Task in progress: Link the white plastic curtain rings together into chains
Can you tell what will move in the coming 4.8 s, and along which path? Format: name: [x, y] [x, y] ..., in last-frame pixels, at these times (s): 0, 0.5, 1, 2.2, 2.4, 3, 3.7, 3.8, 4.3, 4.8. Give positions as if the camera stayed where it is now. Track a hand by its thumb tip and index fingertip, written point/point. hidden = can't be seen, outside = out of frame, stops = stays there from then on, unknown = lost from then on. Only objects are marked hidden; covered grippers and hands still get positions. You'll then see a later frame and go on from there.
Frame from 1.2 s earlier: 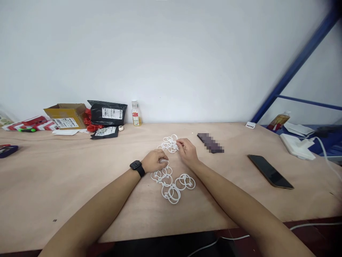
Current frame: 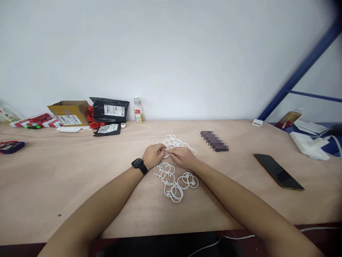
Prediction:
white plastic curtain ring: [166, 153] [171, 147] hidden hidden hidden hidden hidden hidden hidden hidden
white plastic curtain ring: [166, 168] [166, 168] [164, 154] hidden hidden hidden hidden hidden hidden hidden
white plastic curtain ring: [170, 169] [170, 169] [170, 169] [170, 169] [170, 169] [174, 164] [171, 165] [171, 165] [170, 163] [168, 155]
white plastic curtain ring: hidden hidden [171, 170] [171, 170] [171, 168] [169, 157] [171, 149] [172, 147] hidden hidden
left hand: [163, 150]/[166, 148] [163, 154]/[166, 154] [165, 152]/[165, 152] [173, 169]/[173, 162] [170, 164]/[171, 163] [168, 154]/[170, 155] [170, 151]/[172, 151] [171, 152]/[173, 151] [172, 159]/[172, 158] [169, 152]/[170, 151]
right hand: [171, 154]/[166, 153] [178, 145]/[173, 143] [173, 149]/[170, 147] [177, 144]/[174, 141] [173, 149]/[170, 148] [172, 154]/[168, 151] [174, 147]/[171, 147] [177, 145]/[174, 144] [178, 143]/[175, 141] [171, 151]/[168, 150]

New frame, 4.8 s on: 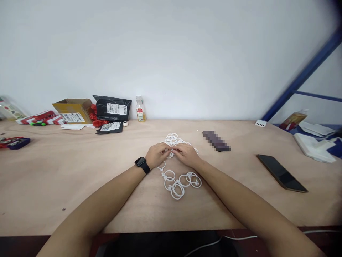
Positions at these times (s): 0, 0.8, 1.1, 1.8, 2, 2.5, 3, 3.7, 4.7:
white plastic curtain ring: [160, 165] [160, 165] [160, 164] [169, 146] [169, 146] [167, 147] hidden hidden hidden
white plastic curtain ring: [169, 176] [169, 176] [169, 176] [169, 176] [169, 176] [169, 176] [169, 163] [175, 152] [177, 150]
left hand: [171, 151]/[172, 150] [170, 150]/[170, 150] [166, 145]/[167, 147] [170, 148]/[170, 144] [168, 147]/[169, 145] [165, 144]/[166, 144] [166, 145]/[168, 146] [171, 150]/[170, 152] [166, 145]/[166, 146]
right hand: [172, 150]/[170, 149] [180, 143]/[177, 140] [171, 156]/[165, 156] [174, 149]/[173, 150] [173, 150]/[172, 151] [173, 152]/[171, 150] [169, 159]/[168, 160] [174, 150]/[171, 150] [176, 147]/[174, 146]

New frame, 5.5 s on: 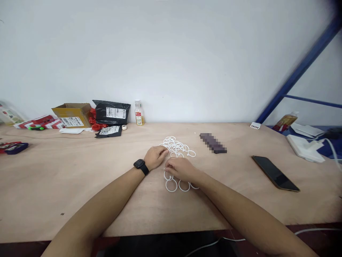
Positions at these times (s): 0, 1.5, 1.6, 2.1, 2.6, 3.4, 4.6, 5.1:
white plastic curtain ring: [172, 186] [172, 186] [172, 186] [172, 186] [172, 186] [172, 186] [171, 168] [173, 154]
white plastic curtain ring: [169, 174] [164, 158] [161, 165] hidden hidden hidden hidden hidden
white plastic curtain ring: [181, 179] [181, 179] [181, 179] [178, 159] [177, 157] [170, 159] [174, 155] hidden
left hand: [167, 151]/[168, 154] [163, 147]/[164, 147] [163, 148]/[164, 148] [170, 157]/[167, 150] [173, 161]/[173, 155] [168, 154]/[169, 155] [172, 164]/[168, 162] [170, 155]/[171, 153]
right hand: [166, 168]/[168, 169] [177, 158]/[175, 157] [180, 165]/[178, 164] [179, 157]/[177, 156] [177, 153]/[175, 151] [173, 158]/[170, 157] [180, 149]/[176, 147] [173, 155]/[170, 153]

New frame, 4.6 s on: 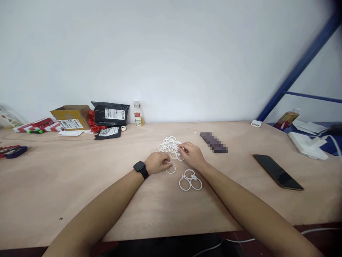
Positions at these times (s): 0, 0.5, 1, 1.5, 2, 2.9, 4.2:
white plastic curtain ring: [170, 168] [172, 155] [173, 156] [173, 156] [174, 155] hidden hidden
white plastic curtain ring: [190, 174] [190, 174] [190, 174] [190, 174] [190, 174] [176, 159] [175, 155]
left hand: [172, 165]/[169, 163] [170, 155]/[171, 153] [170, 155]/[171, 154] [169, 155]/[171, 155] [166, 150]/[167, 146] [174, 162]/[176, 158] [170, 155]/[171, 154]
right hand: [180, 149]/[176, 147] [173, 155]/[170, 153] [173, 154]/[171, 155] [174, 155]/[171, 157] [178, 151]/[176, 150] [177, 156]/[178, 159] [176, 152]/[174, 153]

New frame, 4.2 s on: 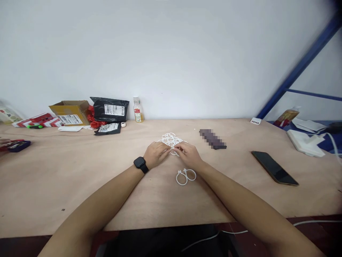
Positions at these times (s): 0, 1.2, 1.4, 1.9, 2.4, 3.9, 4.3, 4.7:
white plastic curtain ring: [182, 178] [173, 168] [172, 162] [172, 153] [173, 152] hidden hidden hidden
white plastic curtain ring: [190, 174] [180, 167] [182, 167] [182, 167] [182, 167] [175, 148] hidden hidden
left hand: [170, 151]/[170, 150] [171, 166]/[174, 165] [169, 159]/[175, 158] [171, 152]/[173, 150] [171, 151]/[171, 151] [173, 156]/[173, 155] [174, 155]/[169, 139] [170, 161]/[163, 139]
right hand: [175, 148]/[173, 149] [175, 153]/[172, 154] [176, 153]/[171, 154] [174, 151]/[171, 151] [174, 151]/[171, 151] [177, 147]/[174, 148] [180, 144]/[176, 142] [174, 151]/[175, 136]

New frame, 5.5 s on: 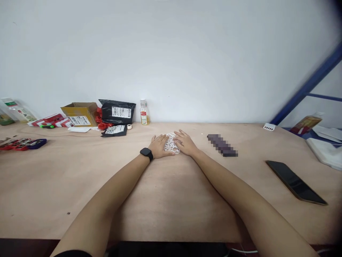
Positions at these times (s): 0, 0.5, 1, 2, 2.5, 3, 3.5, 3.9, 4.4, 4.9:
white plastic curtain ring: hidden hidden [173, 157] [178, 169] [165, 167] [170, 178] [172, 186] stops
white plastic curtain ring: hidden hidden hidden hidden hidden hidden [179, 152] [177, 164] [173, 166] [171, 167]
left hand: [174, 153]/[170, 137] [172, 152]/[169, 143] [172, 154]/[173, 153] [177, 165]/[176, 167] [166, 162]/[169, 161] [176, 179]/[177, 177] [176, 170]/[176, 169] [172, 162]/[175, 159] [170, 162]/[172, 158] [168, 164]/[171, 162]
right hand: [174, 142]/[172, 139] [176, 149]/[172, 149] [174, 156]/[171, 154] [180, 164]/[177, 165] [181, 158]/[177, 152] [178, 156]/[174, 148] [180, 155]/[177, 149] [177, 162]/[176, 156] [174, 164]/[174, 163] [173, 165]/[172, 165]

